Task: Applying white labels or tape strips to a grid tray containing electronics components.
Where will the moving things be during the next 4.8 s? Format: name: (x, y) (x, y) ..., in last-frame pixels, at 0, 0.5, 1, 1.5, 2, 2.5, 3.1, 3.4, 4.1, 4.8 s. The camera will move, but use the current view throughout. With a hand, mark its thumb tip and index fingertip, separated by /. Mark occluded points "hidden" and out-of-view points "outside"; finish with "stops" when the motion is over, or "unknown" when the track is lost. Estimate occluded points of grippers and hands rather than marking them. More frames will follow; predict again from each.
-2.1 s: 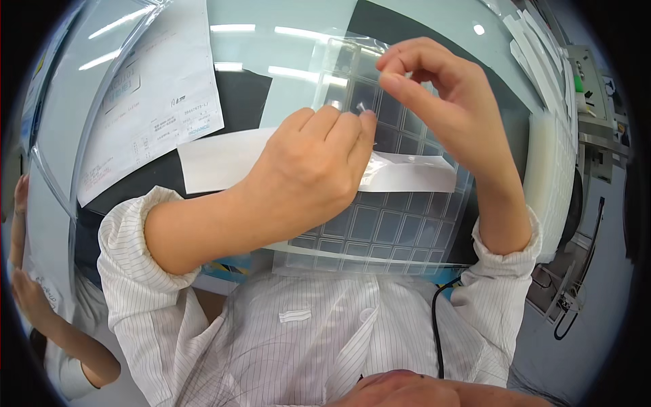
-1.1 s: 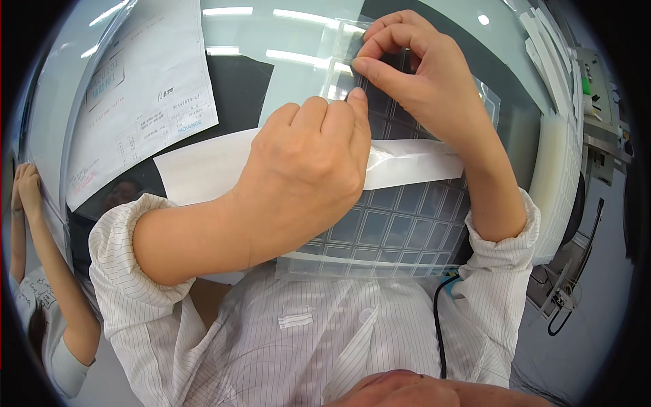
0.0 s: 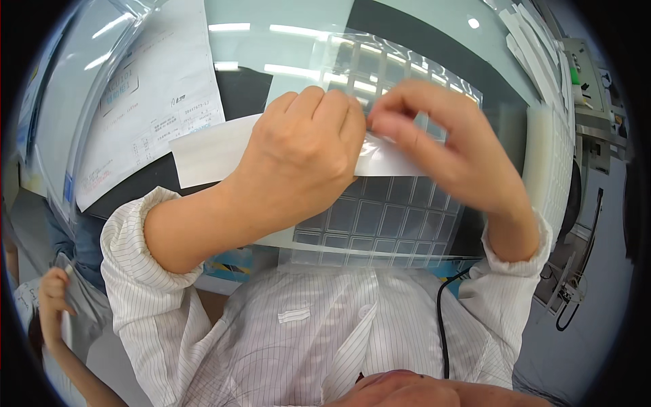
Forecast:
white glossy label backing strip: (320, 146) (374, 163) (399, 179) (411, 122) (410, 122) (409, 122) (418, 123) (430, 123) (403, 154) (400, 152)
left hand: (338, 136)/(340, 125) (368, 155)/(365, 142) (375, 172)/(424, 138) (409, 126)/(459, 107) unknown
right hand: (383, 125)/(387, 115) (417, 166)/(430, 161) (479, 93)/(475, 92) (458, 84)/(460, 90) (458, 84)/(461, 88) (457, 85)/(458, 89) (475, 95)/(472, 94) (481, 147)/(477, 138) (463, 109)/(463, 110) (458, 114)/(463, 116)

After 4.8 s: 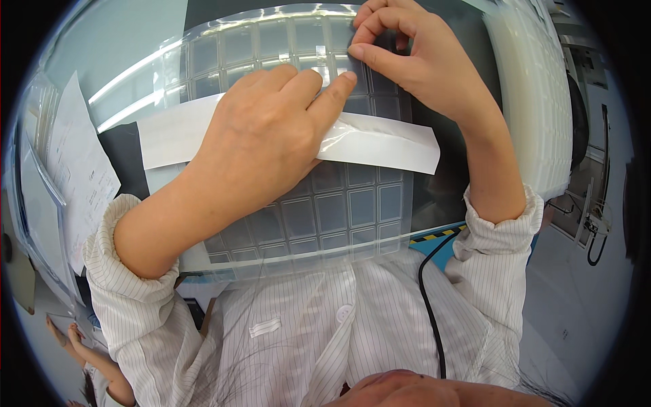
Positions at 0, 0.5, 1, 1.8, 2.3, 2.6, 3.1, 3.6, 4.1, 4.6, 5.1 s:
white glossy label backing strip: (293, 130) (291, 129) (290, 125) (259, 117) (294, 172) (303, 169) (303, 170) (305, 168) (308, 168) (304, 167) (300, 165)
left hand: (304, 128)/(359, 75) (310, 128)/(357, 76) (307, 117)/(259, 109) (261, 116)/(230, 109) (312, 167)/(350, 126) (306, 164)/(368, 116) (310, 165)/(374, 115) (318, 162)/(377, 113) (323, 163)/(379, 116) (319, 162)/(374, 114) (312, 160)/(362, 111)
right hand: (354, 50)/(366, 50) (352, 48)/(360, 51) (379, 122)/(373, 112) (376, 105)/(374, 92) (375, 83)/(382, 85) (372, 89)/(378, 91) (376, 84)/(386, 86) (380, 83)/(387, 84) (397, 109)/(397, 106) (391, 105)/(394, 100) (363, 76)/(383, 64)

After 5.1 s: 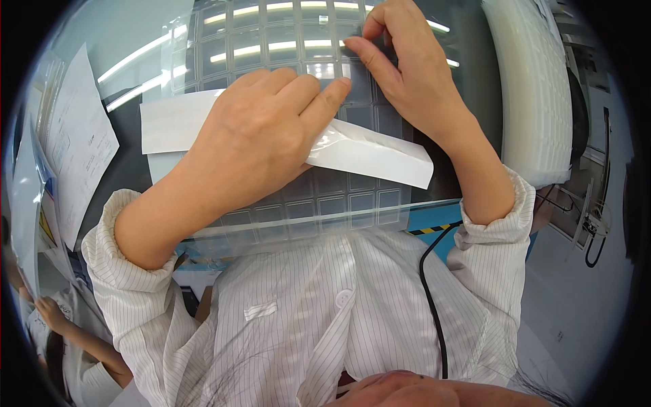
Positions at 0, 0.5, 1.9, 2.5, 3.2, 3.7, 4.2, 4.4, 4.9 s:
white glossy label backing strip: (290, 132) (260, 90) (296, 140) stops
left hand: (303, 130)/(350, 80) (263, 98)/(270, 54) (262, 140)/(321, 79) (263, 139)/(326, 76) (265, 136)/(323, 77) stops
right hand: (353, 51)/(372, 39) (369, 86)/(361, 68) (320, 50)/(330, 52) (329, 58)/(333, 56) (324, 53)/(329, 54) (328, 49)/(335, 52) (331, 56)/(338, 56) (331, 59)/(341, 57) (322, 52)/(332, 54)

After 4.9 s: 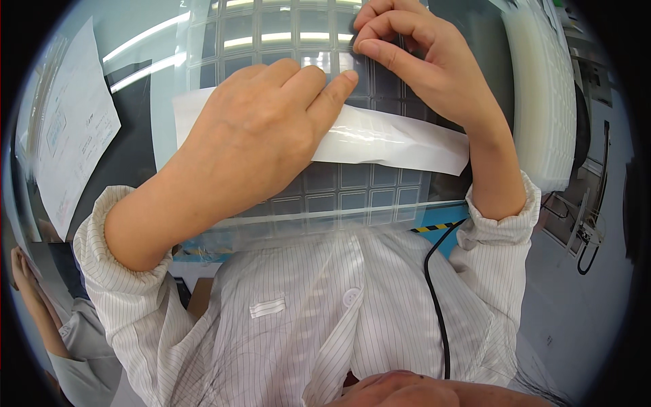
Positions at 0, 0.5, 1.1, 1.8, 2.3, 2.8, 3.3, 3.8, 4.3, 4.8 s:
white glossy label backing strip: (323, 132) (323, 132) (307, 103) (328, 118) (373, 65) (375, 60) (372, 60) (371, 59) (368, 57) (365, 42)
right hand: (357, 47)/(366, 50) (356, 36)/(364, 40) (363, 113)/(353, 85) (398, 106)/(402, 97) outside outside unknown

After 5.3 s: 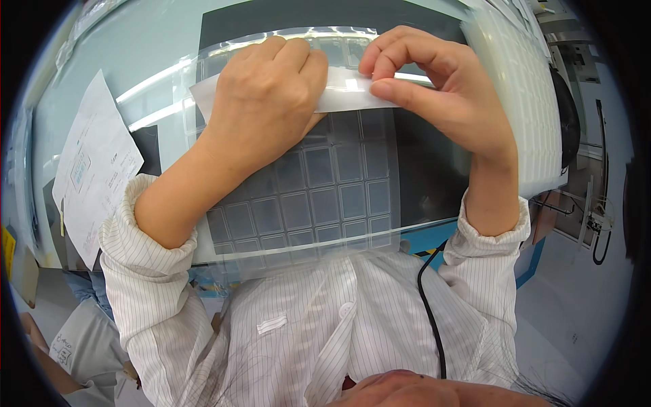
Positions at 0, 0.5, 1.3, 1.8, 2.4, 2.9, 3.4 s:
white glossy label backing strip: (330, 90) (344, 132) (343, 133) (341, 132) (340, 126) (352, 172) (351, 172)
left hand: (314, 93)/(304, 77) (328, 122)/(356, 89) (323, 125)/(359, 89) (328, 119)/(355, 91) (326, 130)/(344, 88) (337, 154)/(354, 128) (319, 171)/(378, 120)
right hand: (378, 86)/(383, 80) (370, 57)/(376, 63) (369, 65)/(377, 66) (368, 64)/(373, 68) (378, 105)/(376, 103) (409, 107)/(409, 105) (381, 97)/(387, 97)

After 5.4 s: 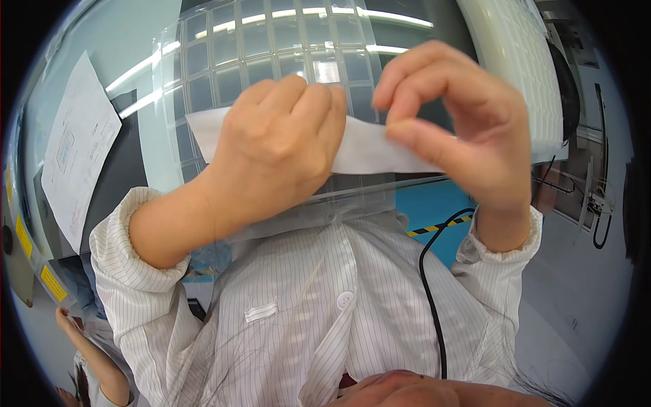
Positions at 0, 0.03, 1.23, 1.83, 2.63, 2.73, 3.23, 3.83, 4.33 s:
white glossy label backing strip: (334, 144) (337, 151) (340, 166) (340, 165) (327, 139) (323, 138) (320, 165) stops
left hand: (322, 125)/(323, 110) (325, 132)/(331, 112) (313, 168)/(365, 106) (318, 166)/(365, 106) (306, 136)/(299, 123) (299, 141)/(294, 124) (308, 143)/(325, 111) (298, 166)/(337, 107) (298, 168)/(335, 107)
right hand: (396, 134)/(400, 121) (398, 115)/(402, 107) (367, 78)/(377, 78) (377, 94)/(376, 87) (382, 156)/(378, 127) (391, 150)/(389, 126) (369, 86)/(373, 84) (337, 79)/(345, 80) (333, 89)/(340, 81)

